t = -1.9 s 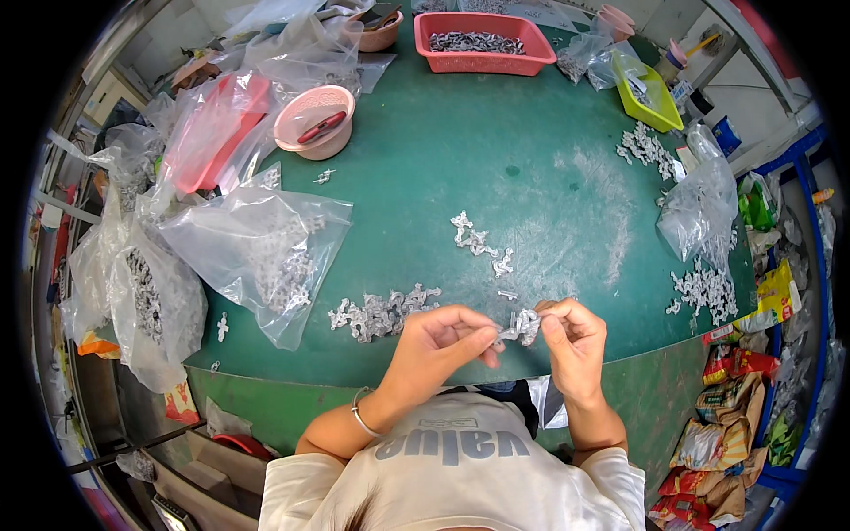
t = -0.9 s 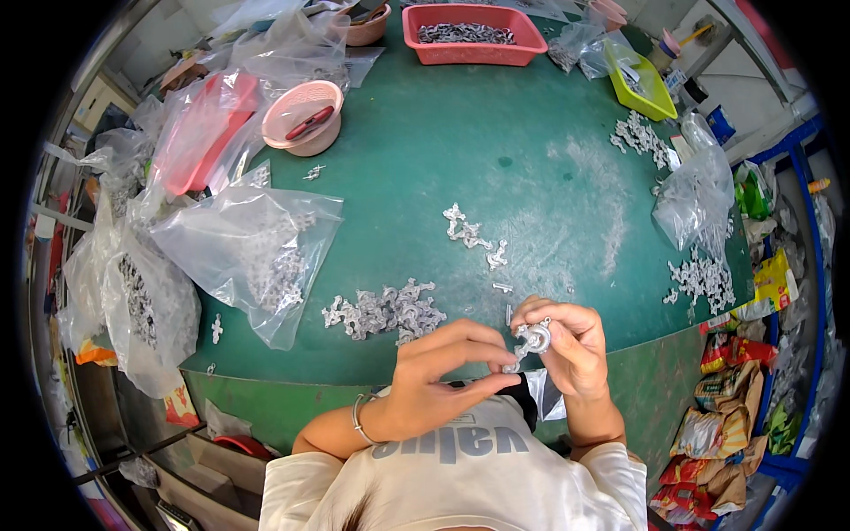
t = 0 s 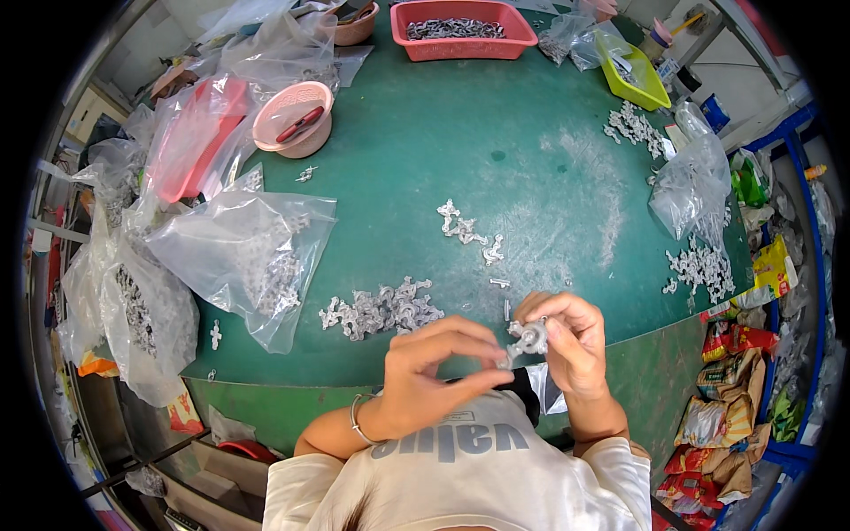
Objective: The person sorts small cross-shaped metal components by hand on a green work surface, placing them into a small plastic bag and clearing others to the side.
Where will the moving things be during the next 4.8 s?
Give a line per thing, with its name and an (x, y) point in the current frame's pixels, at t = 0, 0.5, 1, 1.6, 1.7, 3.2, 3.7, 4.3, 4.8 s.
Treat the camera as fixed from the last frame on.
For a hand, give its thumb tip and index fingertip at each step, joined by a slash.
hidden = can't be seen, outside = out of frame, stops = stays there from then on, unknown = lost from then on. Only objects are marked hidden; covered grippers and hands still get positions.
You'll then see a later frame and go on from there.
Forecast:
cross-shaped metal component: (527, 340) (517, 325) (520, 318) (527, 330) (527, 331) (516, 319) (504, 346) (510, 347) (515, 347)
left hand: (500, 372)/(498, 356) (480, 333)/(483, 339) (492, 330)/(495, 336) (509, 361)/(509, 357) (510, 363)/(510, 358) (477, 349)/(484, 323) (483, 349)/(495, 324) (487, 347)/(497, 324) (492, 351)/(502, 327)
right hand: (545, 324)/(530, 322) (540, 316)/(535, 325) (539, 308)/(524, 298) (547, 305)/(524, 308) (546, 304)/(524, 309) (522, 341)/(520, 334) (522, 359)/(516, 352) (516, 377)/(520, 348) (525, 369)/(524, 346)

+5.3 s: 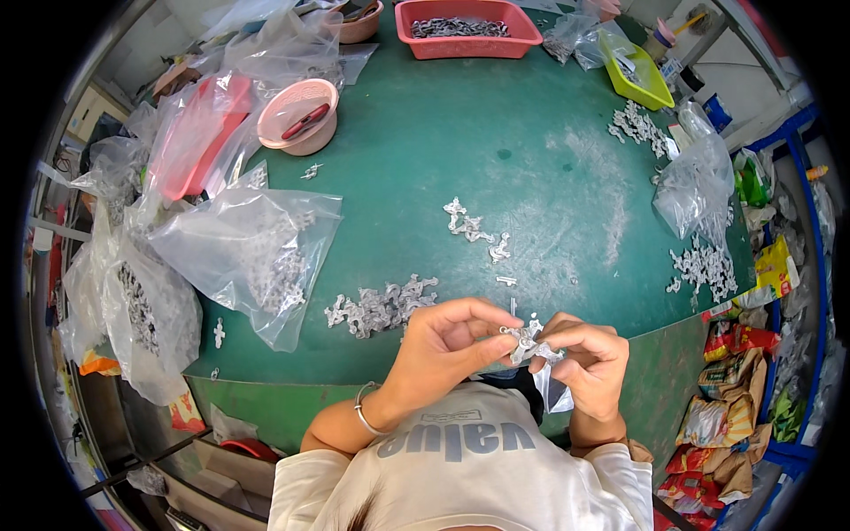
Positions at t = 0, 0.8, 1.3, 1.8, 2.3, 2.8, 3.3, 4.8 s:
cross-shaped metal component: (529, 341) (633, 139) hidden hidden hidden hidden hidden hidden
cross-shaped metal component: (499, 250) (499, 250) (499, 250) (516, 279) (526, 325) (535, 338) (544, 344) (535, 331)
left hand: (508, 345)/(515, 327) (498, 300)/(502, 273) (468, 300)/(468, 274) (490, 294)/(491, 272) (500, 334)/(506, 308) (508, 345)/(517, 323) (515, 353)/(524, 329) (508, 329)/(522, 331)
right hand: (539, 369)/(540, 347) (637, 151)/(630, 151) (516, 252)/(507, 231) (536, 290)/(540, 283) (543, 335)/(556, 320) (551, 349)/(569, 333) (559, 353)/(578, 340) (568, 336)/(561, 329)

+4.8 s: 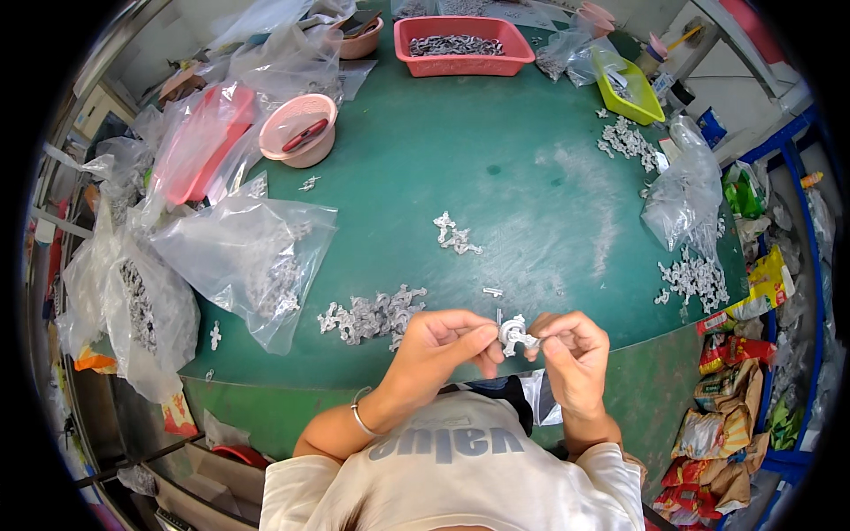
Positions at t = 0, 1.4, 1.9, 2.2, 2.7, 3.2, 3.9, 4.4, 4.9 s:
cross-shaped metal component: (514, 335) hidden (629, 155) (548, 217) (513, 307) hidden hidden hidden hidden
cross-shaped metal component: (466, 246) (466, 246) (466, 246) (466, 246) (466, 246) (466, 246) (477, 277) (482, 311) (488, 320)
left hand: (488, 332)/(503, 336) (453, 302)/(459, 292) (453, 281)/(458, 271) (490, 275)/(491, 250) (490, 318)/(500, 295) (445, 324)/(450, 306) (453, 306)/(453, 274) (460, 317)/(467, 297) (461, 324)/(470, 310)
right hand: (547, 341)/(541, 334) (599, 185)/(603, 177) (629, 158)/(632, 163) (557, 230)/(564, 214) (523, 319)/(534, 298) (445, 340)/(443, 322) (494, 276)/(490, 276) (512, 309)/(502, 303) (512, 331)/(511, 315)

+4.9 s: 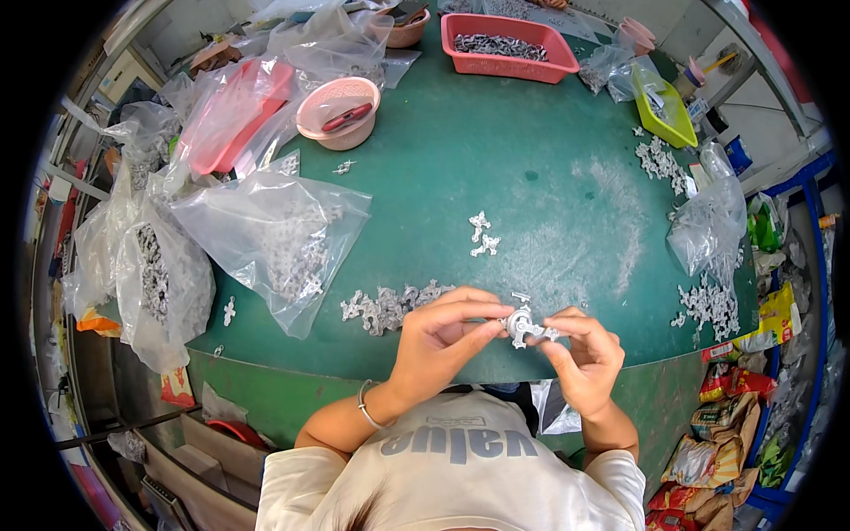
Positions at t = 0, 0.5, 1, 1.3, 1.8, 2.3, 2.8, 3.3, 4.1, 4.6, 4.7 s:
cross-shaped metal component: (486, 244) (486, 244) (486, 244) (486, 244) (486, 244) (502, 279) (512, 321) (520, 335) hidden hidden hidden
cross-shaped metal component: (479, 223) (479, 223) (479, 223) (479, 223) (479, 223) (479, 223) (479, 223) (479, 223) (479, 223) (499, 261) (495, 288)
left hand: (498, 328)/(508, 315) (499, 327)/(505, 328) (502, 327)/(507, 335) (502, 329)/(507, 339) (416, 295)/(410, 292) (466, 303)/(472, 269) (489, 337)/(490, 311) (497, 360)/(494, 334) (412, 304)/(401, 305) (461, 306)/(459, 269) (479, 309)/(481, 276)
right hand: (544, 340)/(546, 324) (553, 338)/(546, 345) (558, 348)/(550, 352) (557, 358)/(551, 356) (504, 248)/(503, 235) (523, 279)/(523, 281) (538, 312)/(532, 320) (545, 321)/(536, 325) (496, 229)/(500, 224) (509, 264)/(498, 265) (506, 288)/(494, 294)

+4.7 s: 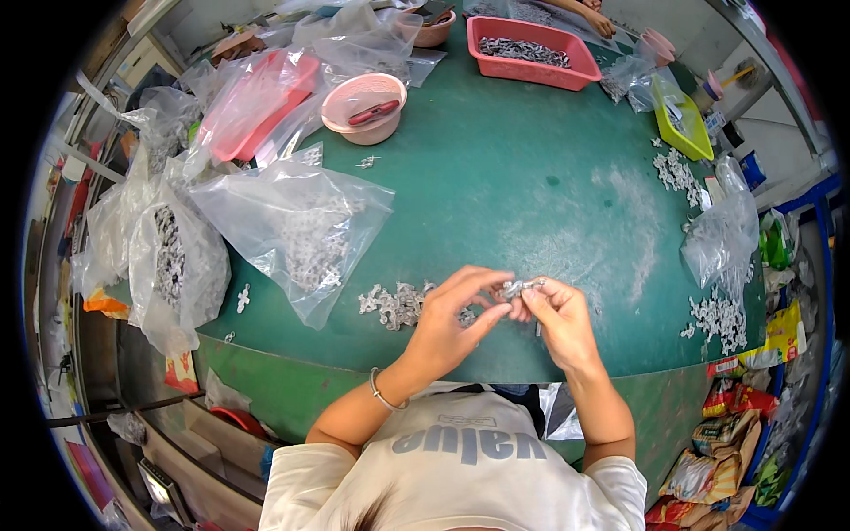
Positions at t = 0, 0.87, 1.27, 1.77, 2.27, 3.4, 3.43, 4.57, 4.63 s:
cross-shaped metal component: (517, 288) (536, 331) (539, 338) (542, 346) (544, 350) stops
left hand: (500, 308)/(504, 275) (514, 343)/(523, 324) (516, 347)/(526, 327) (520, 354)/(533, 320) (521, 356)/(532, 326) (521, 344)/(524, 346) (521, 344)/(525, 346) (515, 335)/(522, 345) (513, 335)/(520, 345)
right hand: (527, 289)/(514, 294) (551, 331)/(554, 311) (554, 338)/(562, 320) (556, 354)/(567, 336) (560, 354)/(569, 339) (566, 354)/(567, 353) (568, 352)/(567, 353) (579, 354)/(559, 357) (578, 354)/(557, 357)

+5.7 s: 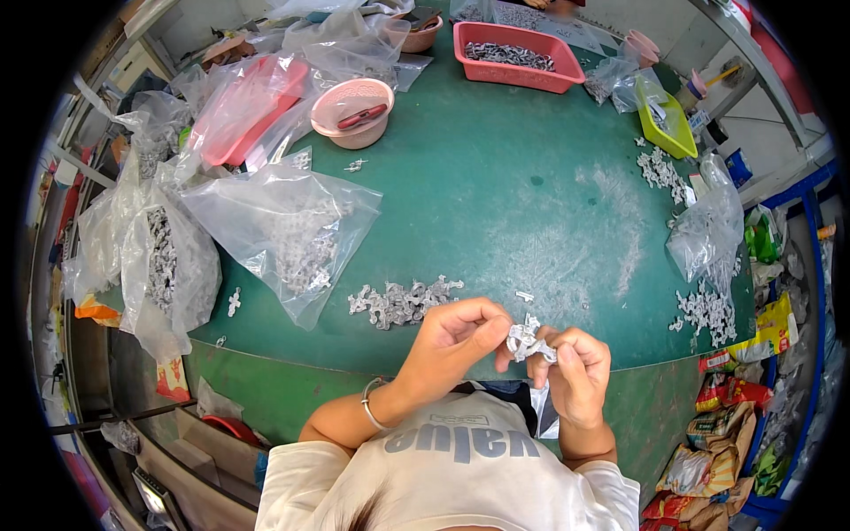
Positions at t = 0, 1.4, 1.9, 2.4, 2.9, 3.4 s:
cross-shaped metal component: (526, 341) (538, 339) (534, 335) (530, 332) (588, 393) hidden
left hand: (501, 324)/(509, 340) (517, 328)/(523, 331) (510, 325)/(526, 312) (507, 328)/(518, 315) (498, 342)/(510, 318) (390, 323)/(390, 304)
right hand: (561, 347)/(544, 364) (561, 352)/(550, 352) (542, 366)/(557, 348) (543, 356)/(554, 335) (595, 398)/(594, 392) (579, 399)/(581, 393)

